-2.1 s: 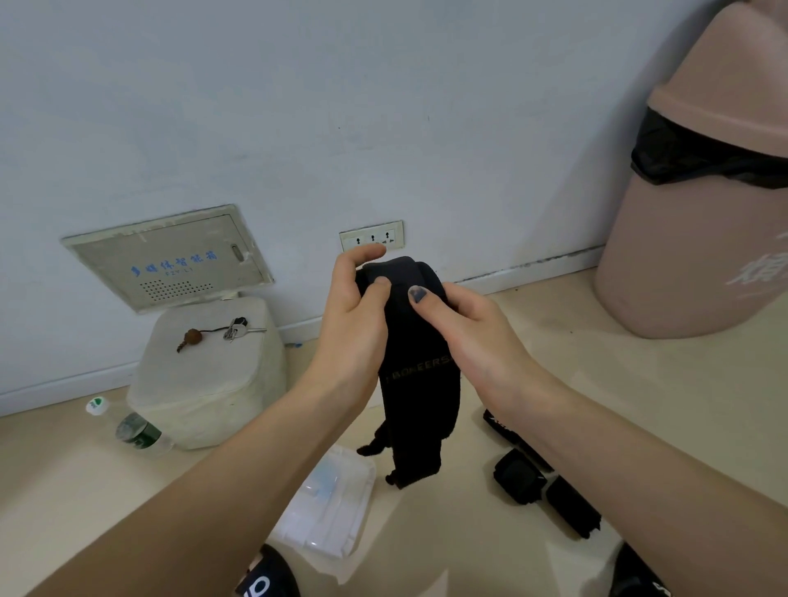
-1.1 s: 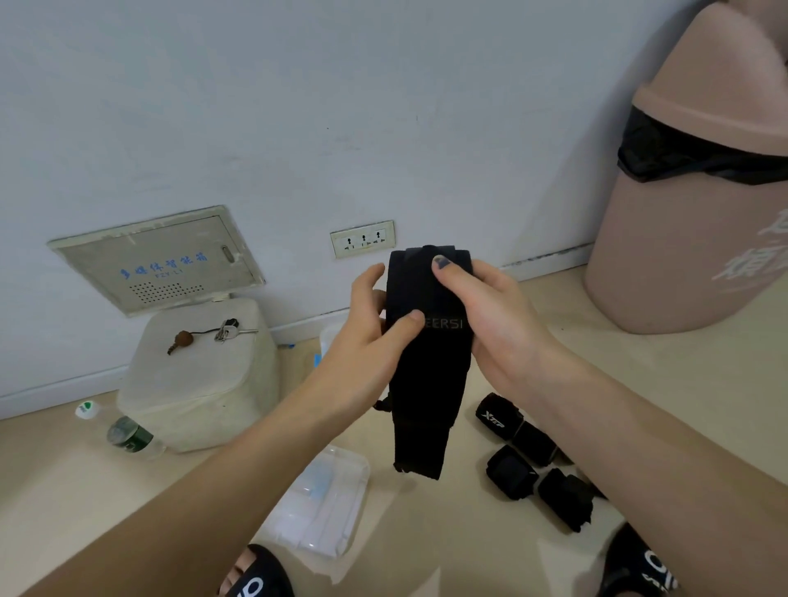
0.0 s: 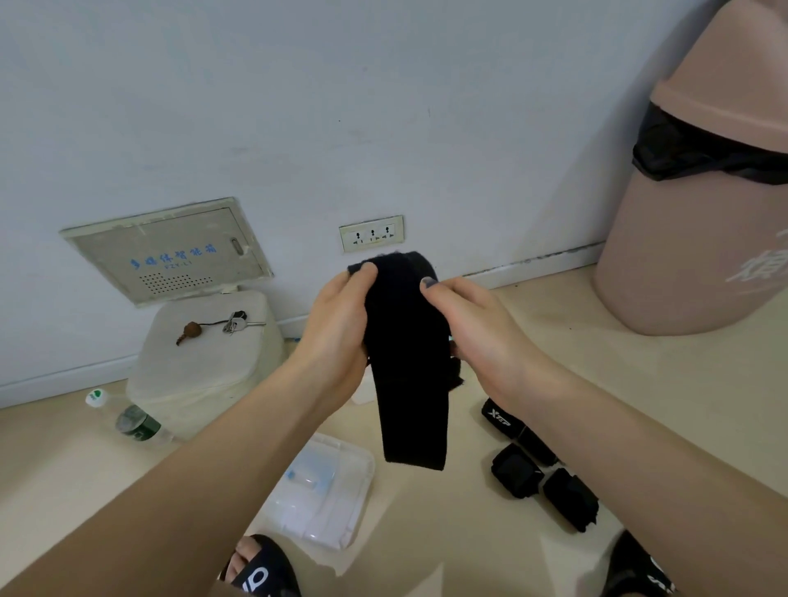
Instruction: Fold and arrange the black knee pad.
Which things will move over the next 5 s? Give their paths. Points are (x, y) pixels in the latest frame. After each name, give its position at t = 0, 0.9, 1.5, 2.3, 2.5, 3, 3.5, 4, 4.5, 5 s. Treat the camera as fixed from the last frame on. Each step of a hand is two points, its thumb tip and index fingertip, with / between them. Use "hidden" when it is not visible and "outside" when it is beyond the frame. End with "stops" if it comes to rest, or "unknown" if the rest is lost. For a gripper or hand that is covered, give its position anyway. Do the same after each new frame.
black knee pad with orange stripes: (409, 351) (390, 374) (395, 360) (406, 373) (407, 373) (414, 391) (423, 375) (428, 386) (427, 388) (406, 391)
left hand: (373, 269)/(395, 273) (374, 284)/(405, 297) (386, 293)/(391, 311) (390, 290)/(401, 291) (388, 285)/(393, 295) (386, 275)/(403, 276) (376, 270)/(374, 282) (372, 270)/(389, 282) (384, 284)/(401, 294) (387, 298)/(384, 301)
right hand: (421, 280)/(415, 307) (400, 302)/(391, 301) (408, 329)/(405, 277) (423, 285)/(431, 287) (422, 279)/(431, 286) (428, 264)/(408, 266) (437, 258)/(417, 260) (429, 270)/(414, 273) (422, 278)/(408, 280) (407, 285)/(398, 292)

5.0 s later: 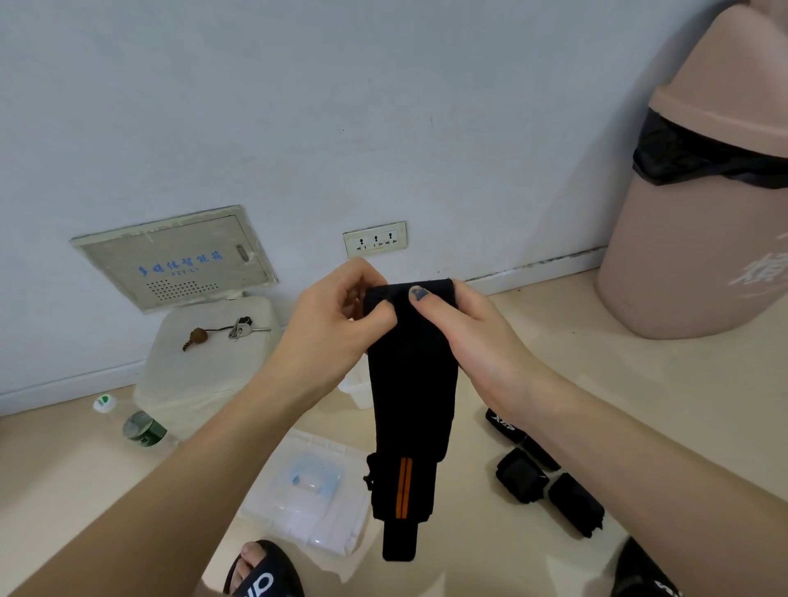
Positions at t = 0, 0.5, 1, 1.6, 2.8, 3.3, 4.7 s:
black knee pad with orange stripes: (411, 394) (434, 404) (417, 395) (439, 404) (417, 387) (402, 381) (408, 383)
left hand: (392, 303)/(389, 305) (398, 305)/(403, 304) (401, 298)/(410, 290) (395, 307)/(413, 293) (399, 302)/(407, 283) stops
right hand: (411, 290)/(402, 297) (412, 289)/(416, 297) (411, 285)/(417, 292) (419, 291)/(421, 292) (423, 282)/(417, 285) (426, 268)/(417, 278) (417, 284)/(418, 268)

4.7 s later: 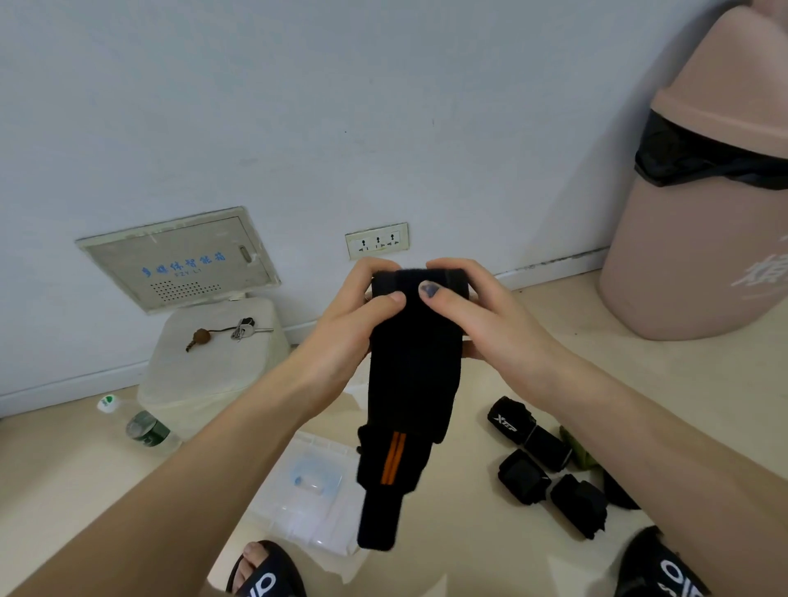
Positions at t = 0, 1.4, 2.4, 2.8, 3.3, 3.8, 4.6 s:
black knee pad with orange stripes: (410, 384) (403, 402) (416, 373) (414, 380) (412, 389) (411, 388) (417, 371)
left hand: (401, 297)/(410, 285) (415, 311)/(416, 291) (399, 312)/(406, 271) (402, 279)/(406, 277) (405, 303)/(408, 284) (405, 278)/(415, 287) (404, 331)/(403, 285)
right hand: (419, 285)/(420, 270) (434, 274)/(419, 302) (420, 270)/(413, 278) (418, 284)/(418, 272) (414, 288)/(418, 289) (405, 314)/(418, 289) (418, 300)/(416, 281)

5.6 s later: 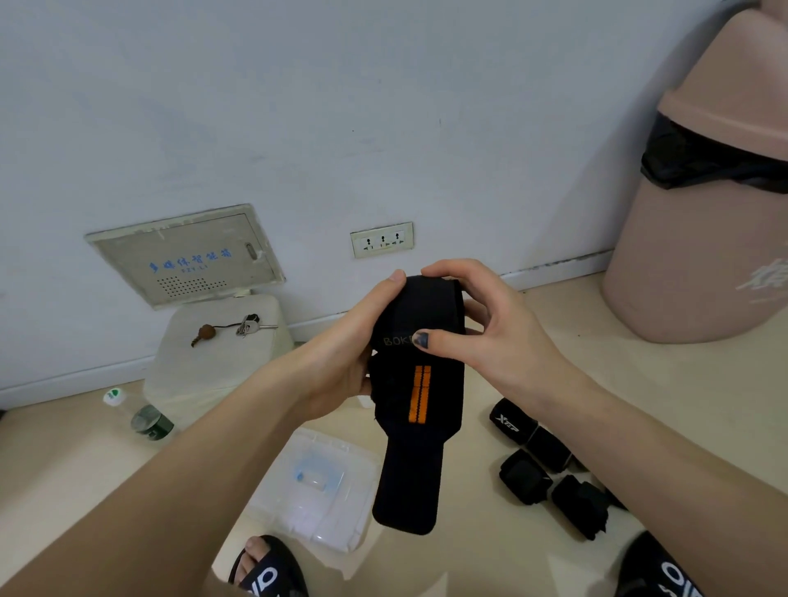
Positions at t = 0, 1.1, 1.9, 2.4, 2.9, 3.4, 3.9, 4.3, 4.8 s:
black knee pad with orange stripes: (417, 375) (424, 346) (423, 341) (420, 345) (428, 329) (443, 308) (438, 327) stops
left hand: (406, 277)/(441, 313) (407, 332)/(411, 321) (396, 279)/(424, 305) (403, 300)/(423, 308) (408, 279)/(422, 303) (397, 329)/(418, 325) (426, 346)/(411, 330) (465, 363)/(431, 320) (408, 282)/(443, 307)
right hand: (421, 340)/(422, 278) (439, 298)/(456, 254) (436, 342)/(439, 279) (426, 347)/(433, 265) (436, 280)/(417, 306) (462, 260)/(426, 285) (454, 262)/(421, 292) (438, 280)/(431, 297) (422, 323)/(435, 289)

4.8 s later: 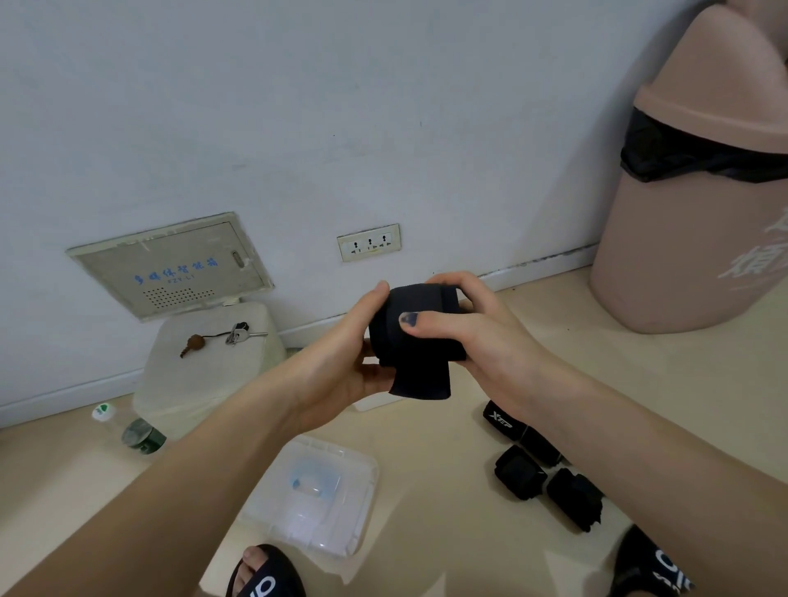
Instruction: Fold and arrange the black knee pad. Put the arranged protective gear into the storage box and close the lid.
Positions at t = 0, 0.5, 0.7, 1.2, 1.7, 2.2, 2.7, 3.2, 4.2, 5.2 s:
black knee pad with orange stripes: (417, 332) (407, 331) (403, 331) (383, 301) (400, 313) (457, 365) (478, 378) (474, 366) (374, 334) (372, 359)
black XTEP rolled wrap: (504, 420) (504, 420) (504, 420) (504, 420) (504, 420) (504, 420) (504, 420) (504, 420) (485, 389) (406, 347)
left hand: (389, 285)/(425, 308) (393, 279)/(409, 309) (402, 289)/(410, 309) (385, 282)/(367, 278) (413, 322)/(385, 295) (474, 374)/(443, 337) (489, 401)/(461, 357) (492, 397)/(444, 352) (376, 349)/(372, 325) (364, 362)/(366, 346)
right hand: (403, 325)/(417, 291) (391, 349)/(404, 288) (389, 352)/(402, 282) (401, 322)/(410, 317) (390, 322)/(408, 327) (443, 341)/(437, 380) (463, 366)/(485, 370) (456, 362)/(479, 369) (480, 401)/(496, 384) (420, 351)/(407, 332)

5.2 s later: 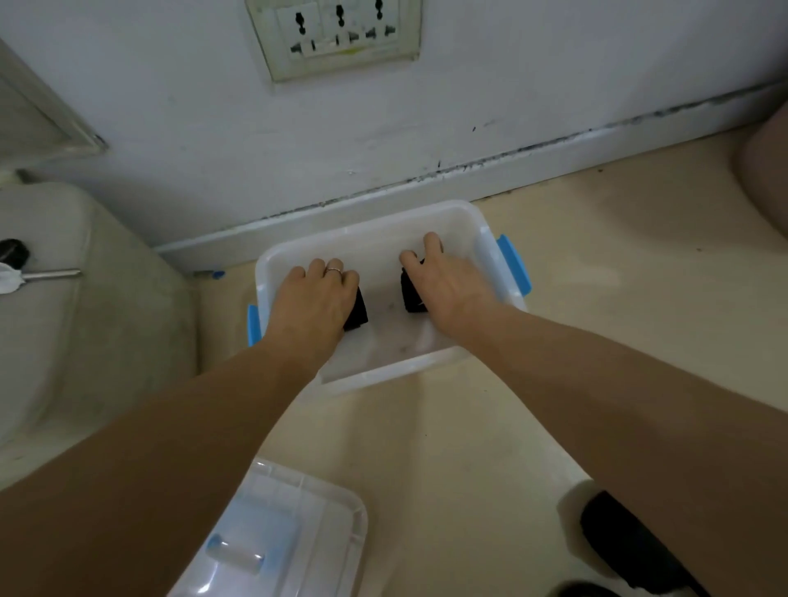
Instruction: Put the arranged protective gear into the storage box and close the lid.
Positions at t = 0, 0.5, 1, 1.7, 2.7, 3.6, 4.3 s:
black knee pad with orange stripes: (350, 308) (332, 308) (332, 308) (332, 308) (332, 308) (332, 308) hidden
black XTEP rolled wrap: (417, 287) (436, 287) (436, 287) (436, 287) (436, 287) (436, 287) hidden
black rolled wrap: (628, 542) (628, 542) (650, 556) (420, 283) (353, 328) (343, 355) (343, 355)
green and black rolled wrap: (736, 464) (736, 464) (729, 476) (555, 211) (447, 327) stops
black rolled wrap with pale edging: (658, 479) (658, 479) (658, 479) (658, 479) (658, 479) (660, 486) (356, 311)
larger black rolled wrap: (732, 588) (732, 588) (732, 588) (732, 588) (732, 588) outside (432, 286)
left hand: (336, 315)/(339, 284) (605, 433)/(595, 396) (628, 561)/(654, 488) (451, 325)/(409, 262) (342, 317)/(339, 316) (638, 473)/(657, 443) (347, 346)/(337, 306)
right hand: (444, 294)/(419, 255) (672, 307)/(665, 270) (726, 486)/(724, 416) (556, 263)/(566, 190) (492, 266)/(476, 256) outside/(717, 573) (450, 293)/(423, 252)

